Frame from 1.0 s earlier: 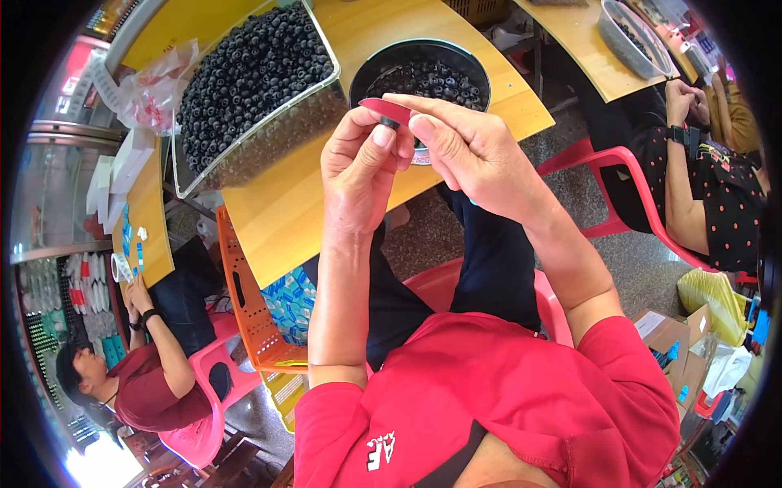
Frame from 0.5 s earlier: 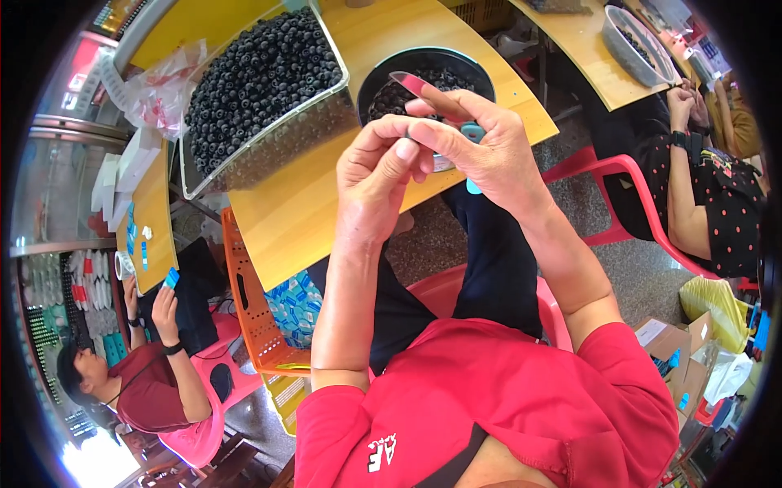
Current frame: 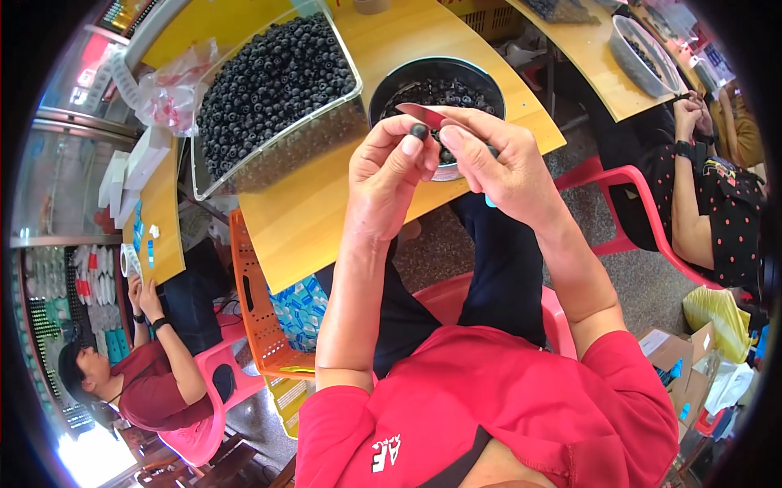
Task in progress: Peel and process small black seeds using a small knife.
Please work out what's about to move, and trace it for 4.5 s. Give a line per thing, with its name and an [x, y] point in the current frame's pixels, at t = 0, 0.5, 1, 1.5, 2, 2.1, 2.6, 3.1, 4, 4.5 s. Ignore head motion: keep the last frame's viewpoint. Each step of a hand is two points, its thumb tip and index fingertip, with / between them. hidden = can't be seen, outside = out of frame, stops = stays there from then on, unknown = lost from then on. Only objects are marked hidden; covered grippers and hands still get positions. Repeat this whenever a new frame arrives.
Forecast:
small knife with turquoise handle: [455, 133] [447, 133] [448, 137] [460, 129] [486, 119] [481, 122] [486, 117] [468, 127] [457, 110] [460, 124]
small black seed: hidden hidden hidden hidden hidden hidden hidden hidden [396, 118] [415, 135]
left hand: [413, 139]/[421, 124] [411, 138]/[419, 124] [411, 141]/[416, 125] [421, 143]/[428, 124] [315, 87]/[318, 79] [312, 92]/[310, 88] [321, 81]/[322, 82] [327, 90]/[323, 84] [371, 120]/[382, 107] [413, 144]/[410, 121]
right hand: [450, 133]/[429, 114] [444, 136]/[418, 109] [444, 139]/[417, 108] [453, 127]/[427, 106] [477, 117]/[451, 109] [473, 119]/[446, 113] [474, 116]/[448, 112] [457, 125]/[431, 122] [425, 123]/[418, 94] [431, 137]/[422, 127]

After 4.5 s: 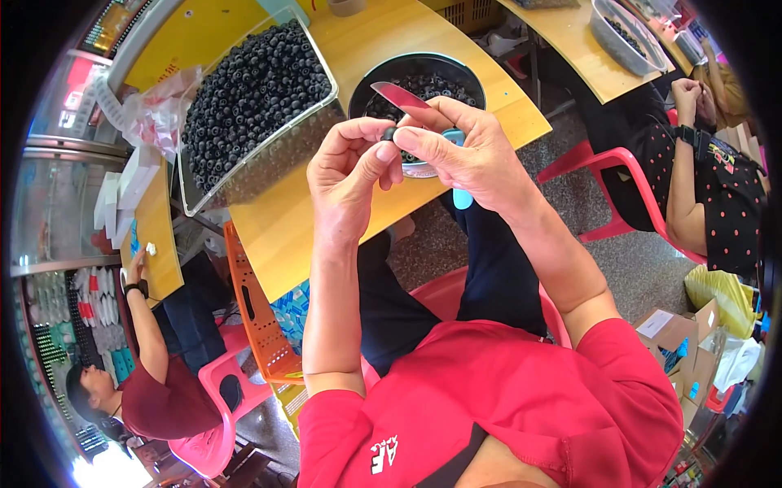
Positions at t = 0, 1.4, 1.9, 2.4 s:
small knife with turquoise handle: [435, 120] [422, 134] [423, 130] [422, 124]
left hand: [390, 144]/[385, 121] [386, 149]/[393, 137] [388, 147]/[395, 133] [394, 153]/[403, 134]

